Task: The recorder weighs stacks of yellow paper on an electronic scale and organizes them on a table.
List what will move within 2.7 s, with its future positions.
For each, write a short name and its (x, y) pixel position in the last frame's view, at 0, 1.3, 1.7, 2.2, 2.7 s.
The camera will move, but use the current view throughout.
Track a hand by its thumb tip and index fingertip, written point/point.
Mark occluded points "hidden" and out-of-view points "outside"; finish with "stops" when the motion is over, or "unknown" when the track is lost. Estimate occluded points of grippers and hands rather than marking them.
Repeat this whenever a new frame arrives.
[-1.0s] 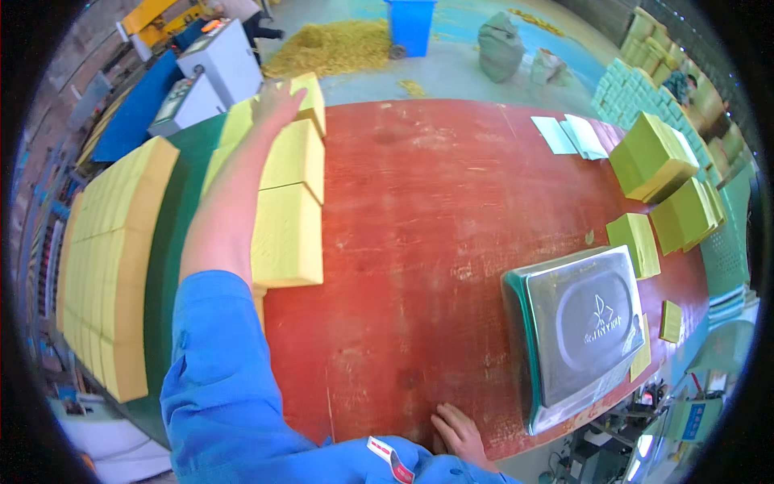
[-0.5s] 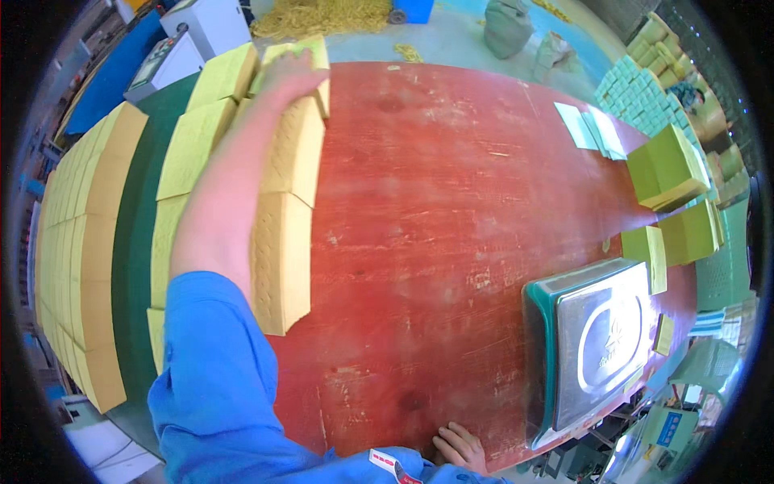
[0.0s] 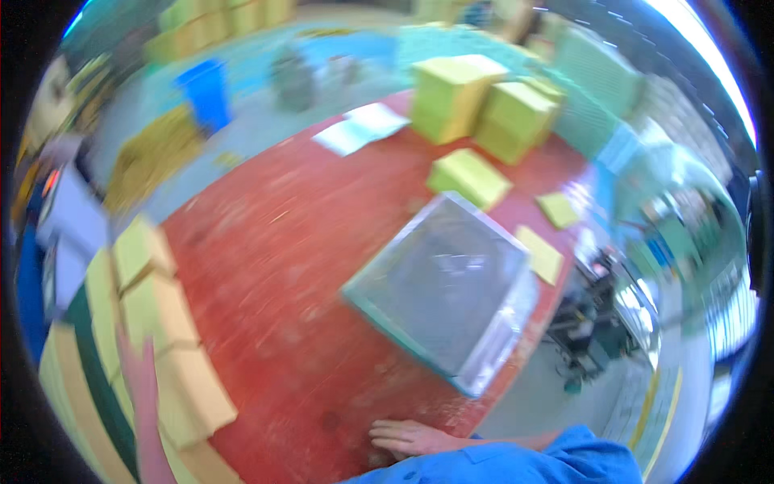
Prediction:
stack of yellow paper: (193, 393) outside (514, 268) (478, 273) (478, 273)
left hand: (145, 336)/(121, 319) outside (443, 296)/(456, 249) (276, 373)/(247, 372) (181, 305)/(142, 299)
right hand: (395, 454)/(377, 437) (508, 464)/(473, 457) (543, 297)/(544, 240) (520, 314)/(525, 283) (436, 443)/(418, 437)

